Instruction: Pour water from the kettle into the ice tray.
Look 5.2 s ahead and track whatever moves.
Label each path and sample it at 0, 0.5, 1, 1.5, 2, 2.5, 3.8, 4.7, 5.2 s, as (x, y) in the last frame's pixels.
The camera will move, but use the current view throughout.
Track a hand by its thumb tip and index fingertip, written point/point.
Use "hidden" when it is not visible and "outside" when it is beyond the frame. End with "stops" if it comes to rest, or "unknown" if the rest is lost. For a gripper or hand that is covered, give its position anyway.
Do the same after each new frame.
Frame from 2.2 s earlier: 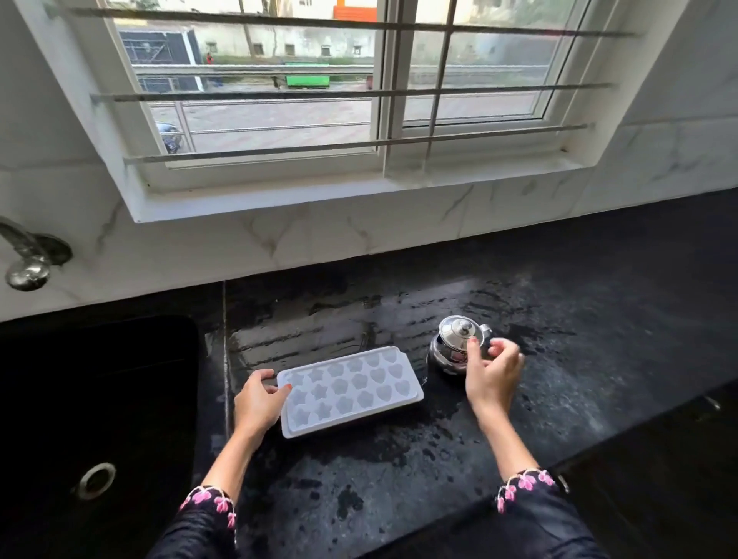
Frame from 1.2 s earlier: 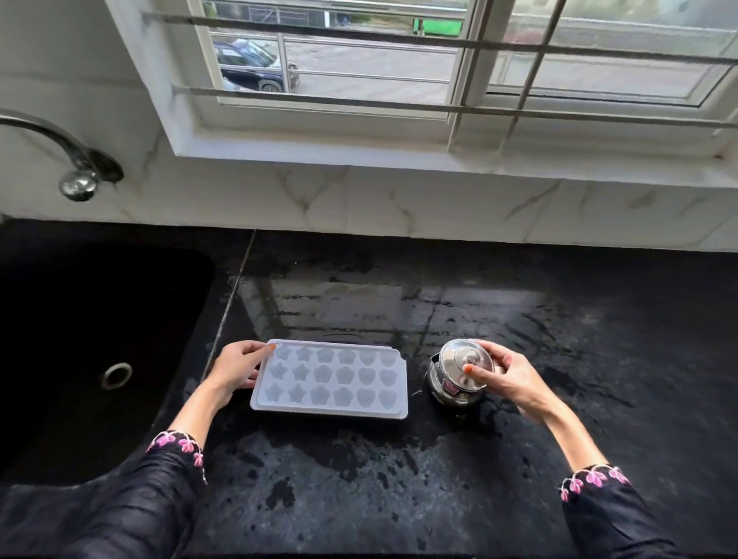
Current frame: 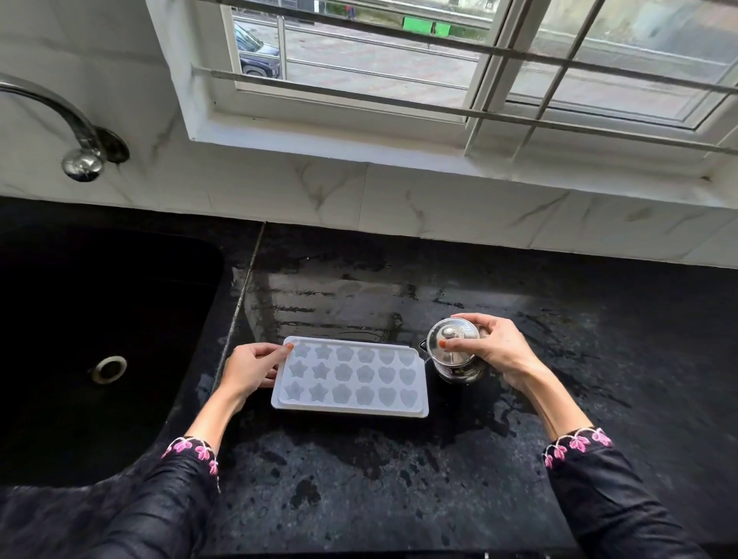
small steel kettle: (457, 350) (452, 347) (452, 349) (450, 349) (450, 348) (451, 345) (445, 341) (421, 337) (422, 338)
right hand: (441, 349)/(446, 323) (433, 345)/(442, 320) (432, 347)/(441, 322) (430, 346)/(439, 321) (430, 345)/(440, 319) (430, 342)/(439, 317) (422, 335)/(432, 313) (406, 327)/(412, 306) (406, 328)/(411, 306)

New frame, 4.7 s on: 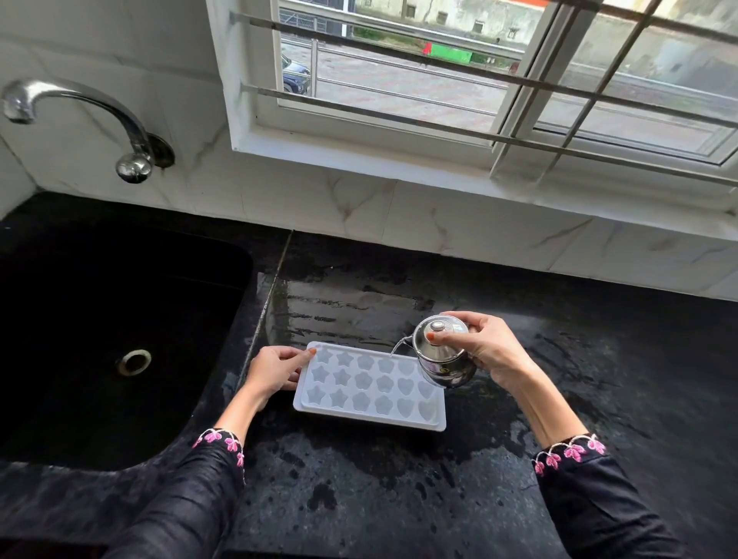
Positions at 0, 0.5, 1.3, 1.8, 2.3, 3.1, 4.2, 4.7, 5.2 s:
small steel kettle: (444, 350) (446, 351) (437, 348) (421, 346) (421, 344) (420, 343) (396, 336) stops
right hand: (431, 339)/(436, 319) (432, 340)/(436, 320) (425, 336)/(429, 314) (407, 334)/(412, 313) (404, 333)/(409, 312) (403, 330)/(410, 311) (376, 326)/(384, 307) stops

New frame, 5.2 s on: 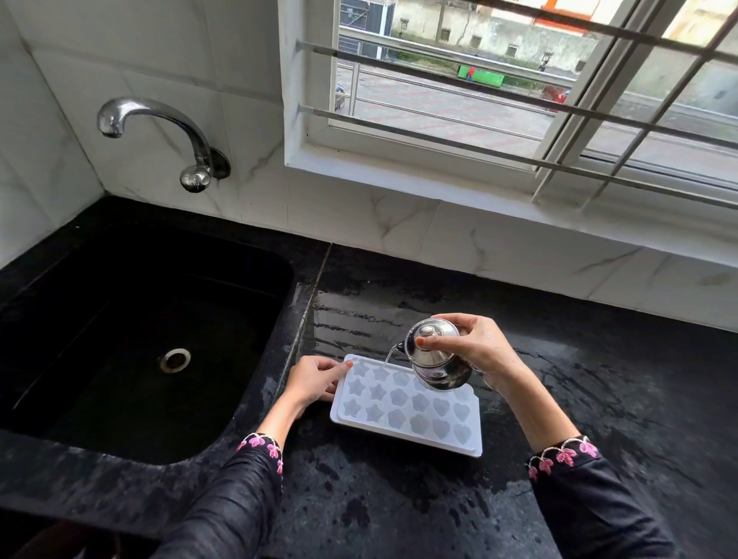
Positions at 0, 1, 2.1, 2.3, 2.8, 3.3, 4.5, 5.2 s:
small steel kettle: (437, 354) (417, 349) (417, 347) (417, 348) (408, 366) (411, 365) (432, 374) (438, 374)
right hand: (418, 341)/(426, 323) (396, 338)/(405, 320) (396, 335)/(404, 318) (397, 336)/(404, 318) (388, 359)/(395, 335) (390, 357)/(400, 333) (410, 365)/(421, 341) (415, 365)/(426, 340)

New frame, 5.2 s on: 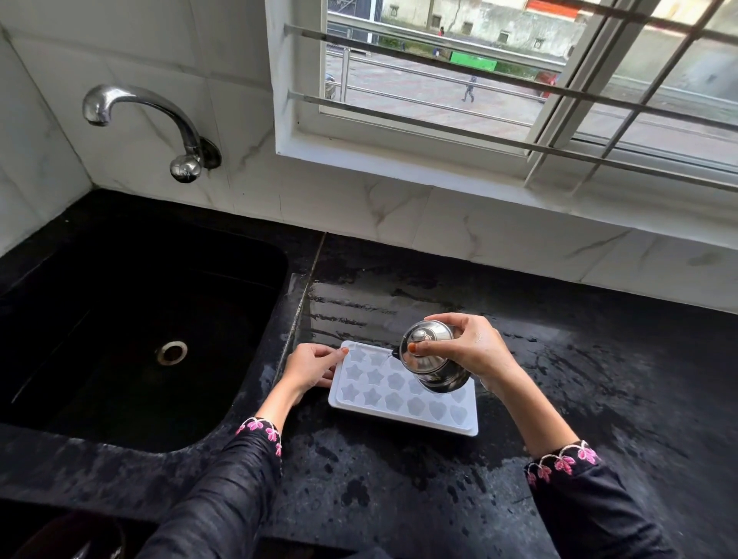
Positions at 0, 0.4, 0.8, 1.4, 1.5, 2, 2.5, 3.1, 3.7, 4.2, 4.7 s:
small steel kettle: (434, 356) (444, 363) (457, 368) (459, 370) (458, 370) (465, 372) (479, 380) (479, 378) (481, 377) (496, 386) (501, 387)
right hand: (411, 347)/(421, 324) (424, 356)/(433, 333) (436, 359)/(446, 338) (437, 360)/(449, 338) (436, 359)/(449, 338) (447, 362)/(455, 341) (456, 368)/(469, 348) (457, 366)/(469, 346) (461, 363)/(472, 346) (475, 371)/(487, 355) (480, 373)/(492, 358)

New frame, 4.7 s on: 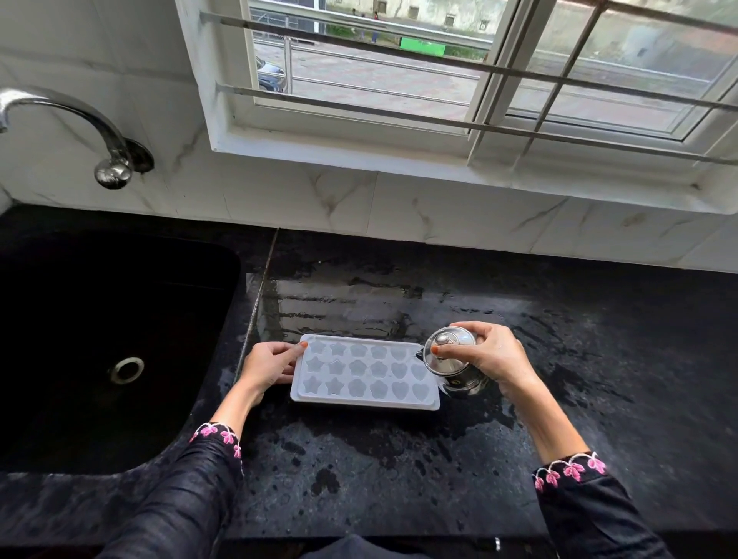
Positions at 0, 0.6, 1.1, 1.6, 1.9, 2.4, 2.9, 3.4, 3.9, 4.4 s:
small steel kettle: (454, 360) (454, 360) (456, 360) (469, 366) (470, 365) (472, 367) (474, 367) (471, 378) (473, 391) (474, 392)
right hand: (432, 349)/(445, 333) (432, 349)/(445, 330) (436, 348)/(448, 331) (447, 354)/(460, 335) (448, 354)/(461, 336) (450, 354)/(464, 337) (452, 355)/(466, 337) (451, 368)/(464, 350) (452, 382)/(465, 360) (452, 381)/(466, 358)

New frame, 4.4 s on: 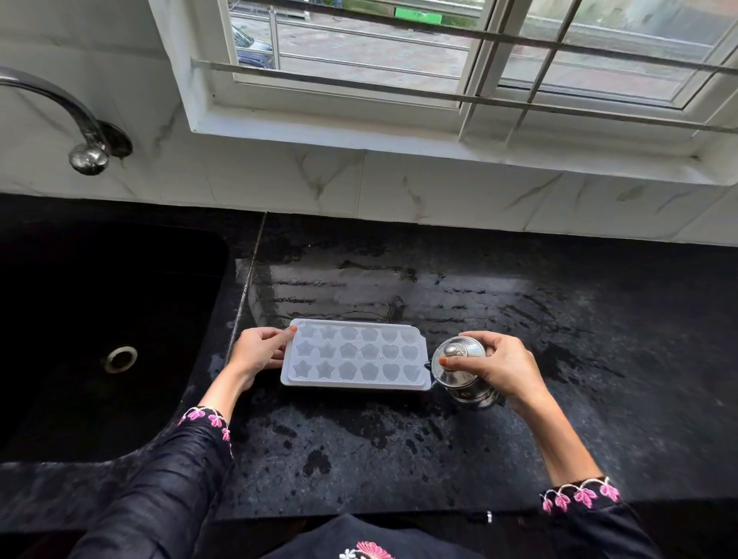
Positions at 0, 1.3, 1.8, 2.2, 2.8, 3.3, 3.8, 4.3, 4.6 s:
small steel kettle: (464, 371) (451, 366) (440, 363) (443, 362) (443, 360) (435, 358) (418, 355) stops
right hand: (441, 361)/(456, 338) (427, 357)/(443, 335) (416, 355)/(432, 335) (419, 353)/(435, 333) (421, 352)/(435, 331) (411, 350)/(426, 327) (393, 348)/(410, 322) stops

